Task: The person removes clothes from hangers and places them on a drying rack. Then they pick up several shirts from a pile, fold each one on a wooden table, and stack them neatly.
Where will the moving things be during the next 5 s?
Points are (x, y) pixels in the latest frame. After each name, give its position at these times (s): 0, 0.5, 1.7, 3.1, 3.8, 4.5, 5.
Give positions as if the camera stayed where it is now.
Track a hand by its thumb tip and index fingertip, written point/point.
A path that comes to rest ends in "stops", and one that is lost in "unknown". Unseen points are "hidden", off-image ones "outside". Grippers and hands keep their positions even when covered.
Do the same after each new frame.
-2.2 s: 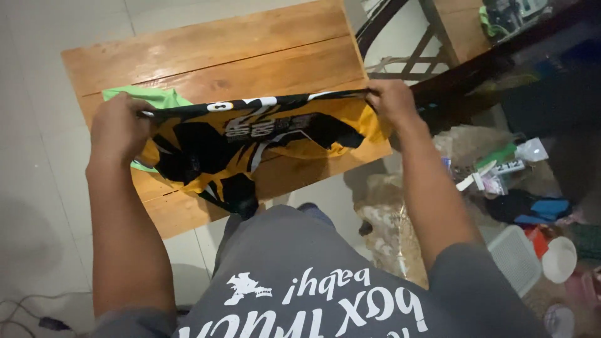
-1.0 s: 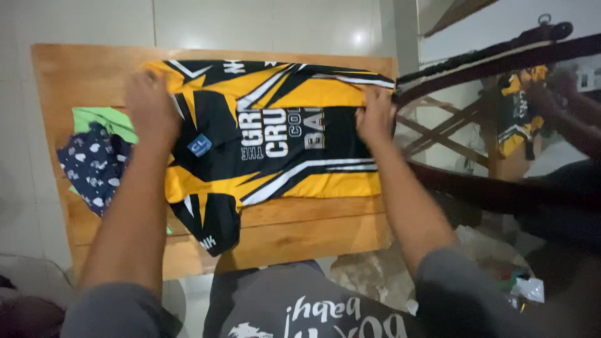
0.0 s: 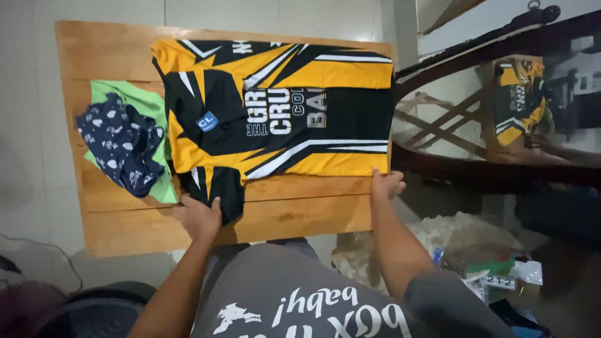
black and yellow jersey: (275, 113) (280, 115) (289, 131) (283, 116) stops
left hand: (217, 200)/(186, 198) (209, 205)/(204, 205) (210, 144)/(213, 138) (192, 84)/(191, 83) (199, 112)/(198, 101) (227, 146)/(219, 123) (249, 142)/(244, 115)
right hand: (375, 172)/(391, 175) (381, 175)/(385, 175) (402, 156)/(401, 147) (397, 111)/(408, 99) (235, 107)/(231, 109) (341, 128)/(349, 127) (384, 126)/(389, 124)

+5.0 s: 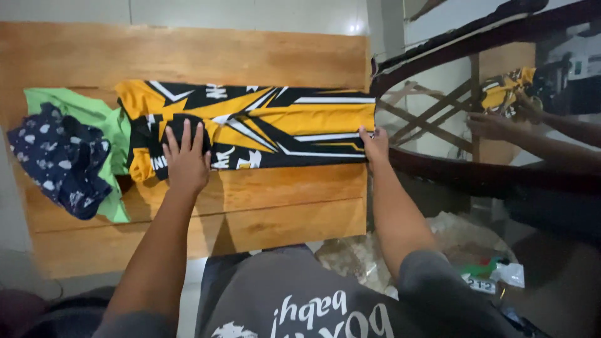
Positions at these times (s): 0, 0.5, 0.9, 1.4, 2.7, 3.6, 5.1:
black and yellow jersey: (249, 127) (256, 132) (263, 150) (255, 148) (265, 152) (232, 152) (236, 152)
left hand: (209, 154)/(201, 125) (221, 161)/(212, 132) (223, 181)/(215, 153) (247, 190)/(260, 168) (238, 195)/(263, 171) (259, 181)/(271, 159) (258, 172)/(265, 147)
right hand: (360, 129)/(366, 126) (371, 129)/(381, 131) (380, 153)/(387, 144) (368, 154)/(370, 142) (373, 179)/(387, 132) (291, 184)/(283, 133) (315, 150)/(324, 154)

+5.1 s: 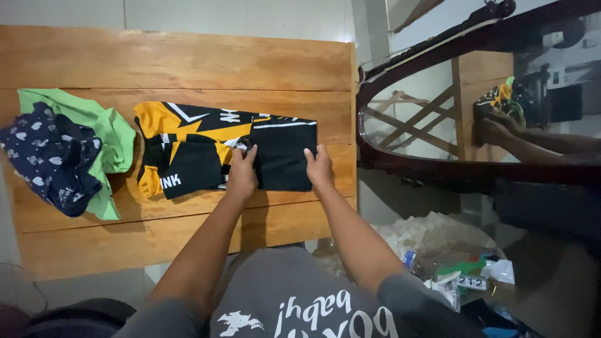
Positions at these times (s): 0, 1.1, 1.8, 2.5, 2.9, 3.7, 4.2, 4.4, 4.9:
black and yellow jersey: (227, 150) (258, 171) (248, 159) (244, 161) (238, 160) (245, 157) (241, 193) (238, 193) (233, 197)
left hand: (249, 169)/(256, 145) (319, 213)/(328, 196) (214, 171)/(229, 140) (209, 181)/(204, 137) (199, 176)/(189, 141) (223, 145)/(205, 130) (212, 188)/(202, 204) (184, 194)/(177, 199) (96, 209)/(48, 188)
right hand: (305, 149)/(314, 152) (319, 201)/(328, 181) (255, 188)/(268, 158) (254, 228)/(243, 211) (274, 173)/(282, 168) (277, 159)/(295, 154) (262, 186)/(270, 180) (265, 174)/(280, 159) (221, 211)/(220, 189)

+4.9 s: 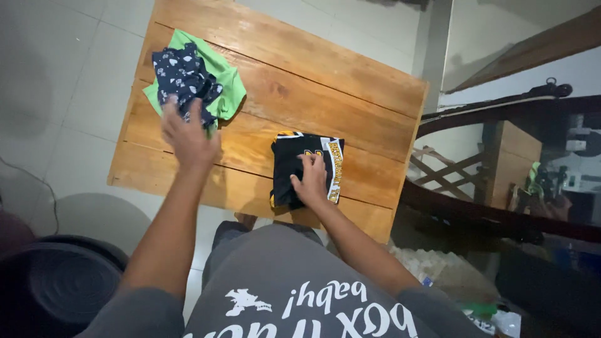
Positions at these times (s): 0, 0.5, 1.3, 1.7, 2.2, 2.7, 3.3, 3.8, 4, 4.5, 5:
black and yellow jersey: (306, 169) (308, 169) (350, 136) (392, 108) (402, 95) (390, 107) stops
navy heart-patterned shirt: (184, 80) (184, 80) (184, 80) (184, 80) (184, 80) (184, 80) (182, 83) (210, 94) (270, 122) (317, 167) (311, 171)
left hand: (220, 131)/(202, 100) (284, 175)/(276, 168) (326, 156)/(318, 155) (341, 159)/(339, 151) (331, 156)/(331, 147) (295, 147)/(294, 137) (186, 114)/(157, 100) (192, 107)/(185, 87) (229, 154)/(239, 134) (297, 182)/(287, 163) (301, 167)/(301, 152)
right hand: (294, 176)/(302, 157) (329, 179)/(336, 175) (382, 138)/(383, 137) (360, 145)/(375, 119) (397, 136)/(385, 110) (352, 155)/(365, 126) (240, 187)/(236, 173) (252, 165)/(263, 147) (293, 143)/(268, 127) (334, 184)/(319, 163) (351, 199)/(334, 176)

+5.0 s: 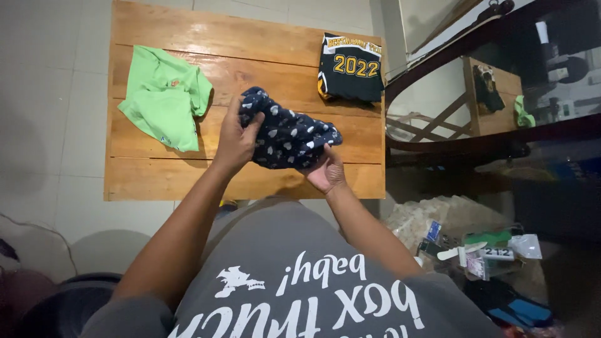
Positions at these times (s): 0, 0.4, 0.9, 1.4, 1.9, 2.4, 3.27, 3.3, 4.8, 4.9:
navy heart-patterned shirt: (286, 134) (281, 117) (281, 135) (290, 92) (266, 95) (258, 142) (264, 119) (264, 117) (276, 142) (274, 147)
left hand: (264, 114)/(260, 100) (290, 113)/(292, 93) (268, 122)/(273, 106) (243, 67)/(245, 47) (226, 124)/(229, 119) (230, 197)/(239, 185) (240, 120)/(217, 96) (241, 124)/(215, 99) (267, 132)/(261, 113) (261, 137)/(253, 124)
right hand: (326, 145)/(308, 132) (313, 146)/(328, 125) (304, 127)/(311, 120) (345, 70)/(336, 55) (333, 128)/(330, 122) (304, 192)/(303, 187) (295, 133)/(311, 129) (294, 135)/(311, 131) (256, 167)/(262, 175) (253, 171)/(257, 175)

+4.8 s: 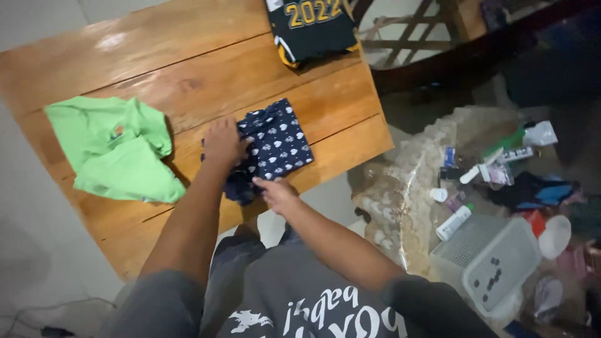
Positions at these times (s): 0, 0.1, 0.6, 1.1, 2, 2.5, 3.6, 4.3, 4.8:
navy heart-patterned shirt: (265, 148) (265, 154) (274, 162) (325, 82) (314, 10) (312, 8) (300, 25) stops
light green shirt: (117, 150) (117, 150) (117, 150) (117, 150) (117, 150) (117, 150) (121, 145) (190, 172) (204, 184)
left hand: (250, 143)/(234, 124) (246, 149)/(230, 138) (255, 154)/(250, 144) (294, 67)/(293, 44) (305, 44)/(288, 10) (293, 76)/(275, 40) (167, 196)/(146, 195) (205, 244)/(187, 234) (221, 258)/(224, 250)
right hand: (254, 179)/(263, 182) (254, 185)/(259, 184) (298, 157)/(299, 148) (350, 80)/(345, 49) (342, 50)/(341, 24) (332, 63)/(342, 30) (219, 192)/(212, 173) (227, 197)/(219, 193) (244, 183)/(247, 167)

